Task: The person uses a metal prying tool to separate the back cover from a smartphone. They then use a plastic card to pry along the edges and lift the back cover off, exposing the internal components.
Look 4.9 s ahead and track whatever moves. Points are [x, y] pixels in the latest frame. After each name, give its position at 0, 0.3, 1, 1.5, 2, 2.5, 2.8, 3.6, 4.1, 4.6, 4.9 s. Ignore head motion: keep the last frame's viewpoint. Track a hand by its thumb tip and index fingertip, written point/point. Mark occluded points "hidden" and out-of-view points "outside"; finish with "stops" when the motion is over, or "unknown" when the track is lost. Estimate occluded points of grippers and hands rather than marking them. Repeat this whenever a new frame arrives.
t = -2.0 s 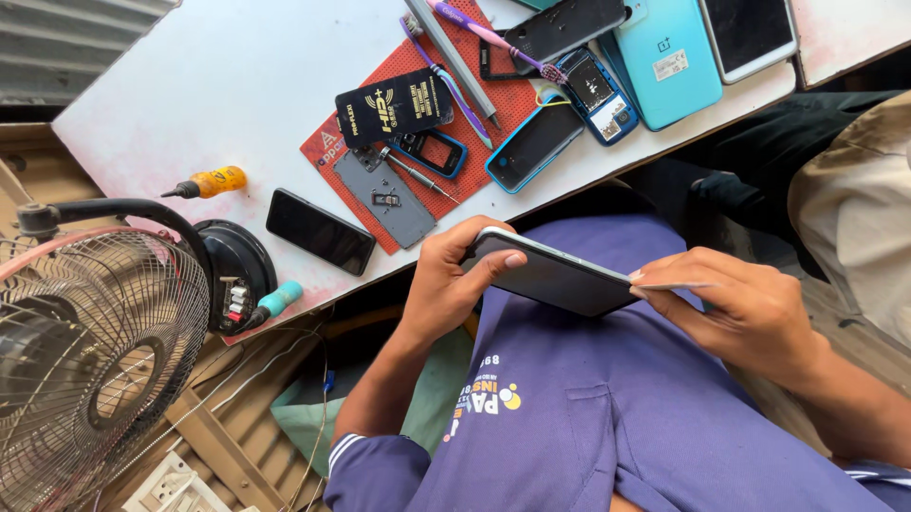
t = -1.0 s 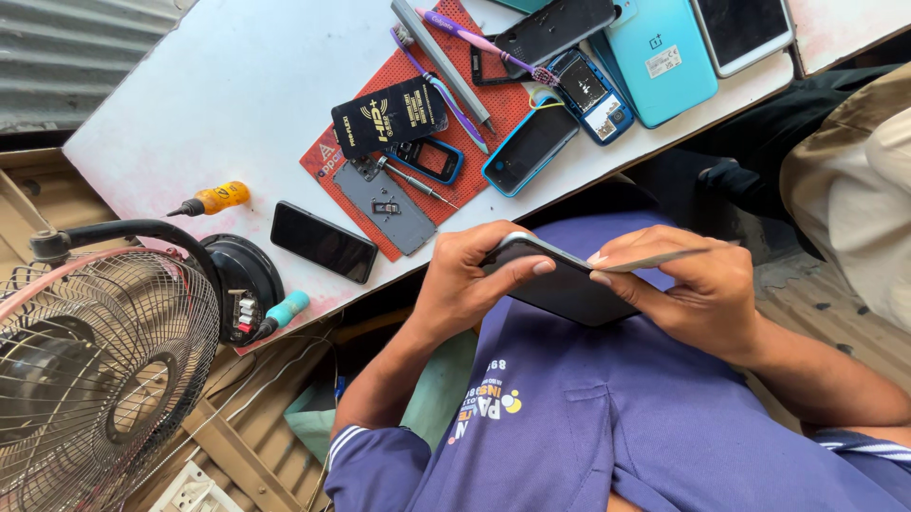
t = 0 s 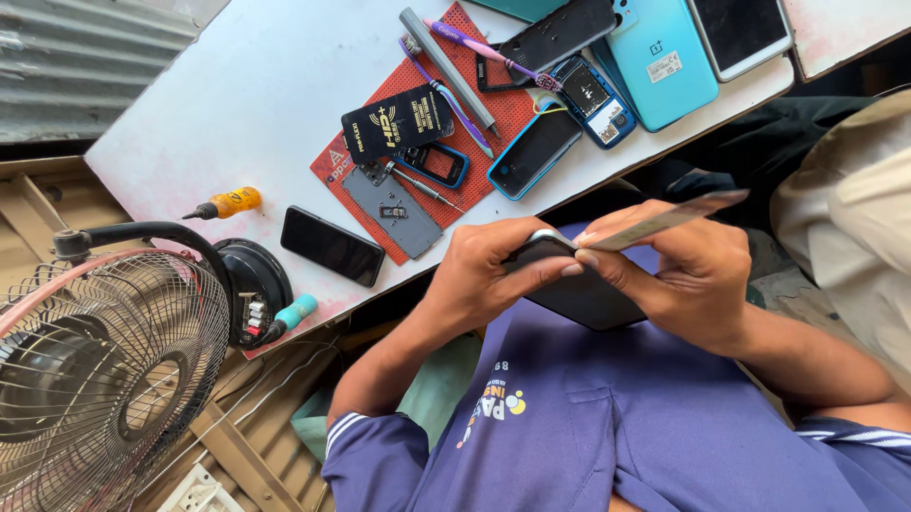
smartphone with exposed internals: [578, 287] [562, 291] [574, 282] [592, 292] [600, 290] [613, 295] [618, 297] [630, 281] [638, 281] [648, 286] [631, 301]
flat metal prying tool: [663, 220] [678, 217] [729, 164] [737, 205] [746, 197] [682, 285] [688, 273] [737, 209] [767, 189] [714, 279] [689, 257]
left hand: [575, 268]/[562, 249] [566, 267]/[553, 242] [586, 253]/[584, 220] [632, 269]/[628, 236] [638, 274]/[613, 216] [645, 286]/[636, 244] [652, 289]/[639, 245] [652, 302]/[648, 259] [656, 302]/[654, 260] [668, 303]/[661, 267] [636, 318]/[641, 283]
right hand: [588, 251]/[595, 233] [585, 246]/[593, 226] [618, 236]/[621, 211] [660, 251]/[661, 233] [676, 251]/[673, 231] [696, 259]/[670, 239] [697, 259]/[671, 241] [662, 263]/[661, 241] [668, 255]/[671, 231] [688, 277]/[670, 248] [662, 279]/[656, 264]

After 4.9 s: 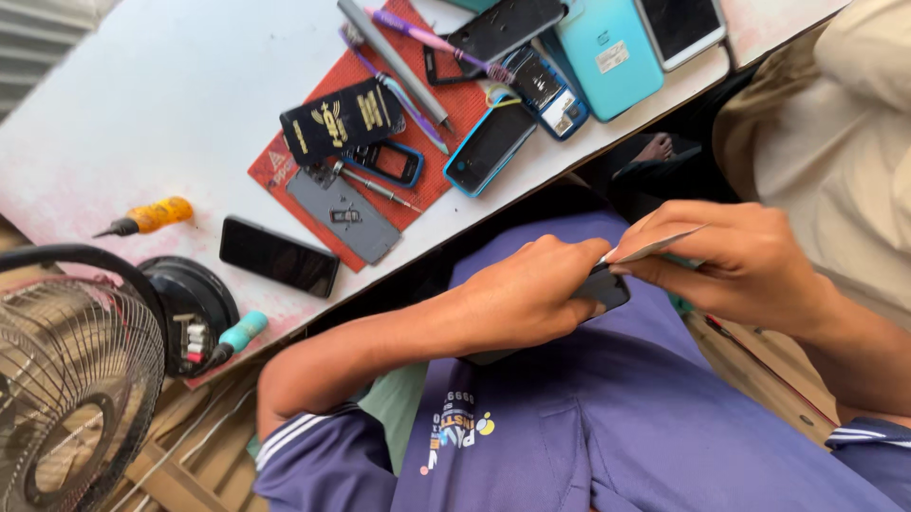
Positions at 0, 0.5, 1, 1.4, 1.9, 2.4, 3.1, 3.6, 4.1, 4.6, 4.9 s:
smartphone with exposed internals: [598, 293] [599, 313] [559, 293] [455, 287] [383, 236] [387, 242] [444, 259] [455, 260] stops
flat metal prying tool: [656, 246] [647, 319] [636, 181] [472, 122] [435, 132] stops
left hand: [603, 310]/[605, 274] [584, 320]/[597, 298] [591, 328]/[573, 249] [478, 283]/[446, 202] [342, 236]/[326, 195] [349, 247]/[324, 199] [426, 236]/[390, 196] [437, 229]/[417, 188] [433, 223]/[422, 189] stops
right hand: [626, 268]/[620, 254] [647, 293]/[618, 278] [597, 247]/[592, 236] [513, 157]/[505, 118] [435, 310]/[396, 236] [437, 312]/[403, 254] [448, 255]/[430, 224] [449, 237]/[421, 191] stops

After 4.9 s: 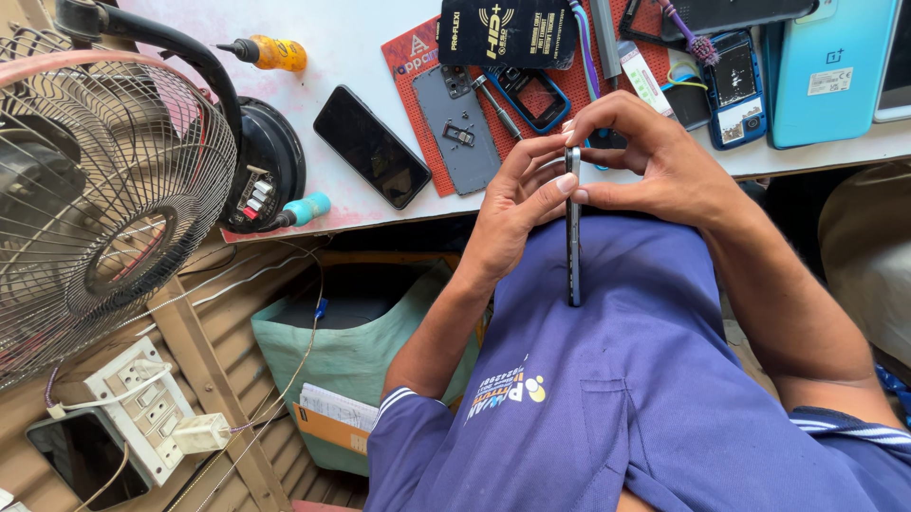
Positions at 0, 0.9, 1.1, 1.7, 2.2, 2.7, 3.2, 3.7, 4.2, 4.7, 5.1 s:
smartphone with exposed internals: [574, 226] [553, 220] [551, 213] [544, 205] [542, 200] [549, 199] [552, 213] [555, 218] [556, 220] [515, 221] [459, 247]
silver phone frame: hidden [564, 219] [558, 212] [554, 201] [560, 207] [522, 226] [527, 234] [527, 238] [521, 237] [470, 249] [419, 284]
small motherboard cover plate: hidden hidden hidden [544, 157] [530, 146] [542, 148] hidden hidden hidden [557, 107] [446, 135]
left hand: [568, 180]/[568, 141] [544, 169]/[547, 130] [528, 169]/[533, 126] [494, 158]/[530, 120] [511, 185]/[506, 102] [503, 203]/[523, 109] [505, 213]/[533, 108] [500, 212]/[545, 111] [488, 211]/[543, 114] [419, 226]/[480, 136] [358, 272]/[414, 183]
right hand: [580, 195]/[576, 142] [563, 168]/[557, 133] [565, 162]/[554, 119] [572, 135]/[570, 107] [566, 153]/[551, 108] [563, 136]/[545, 108] [551, 179]/[542, 133] [553, 183]/[547, 136] [561, 184]/[551, 137] [606, 84]/[571, 75] [465, 118]/[454, 107]

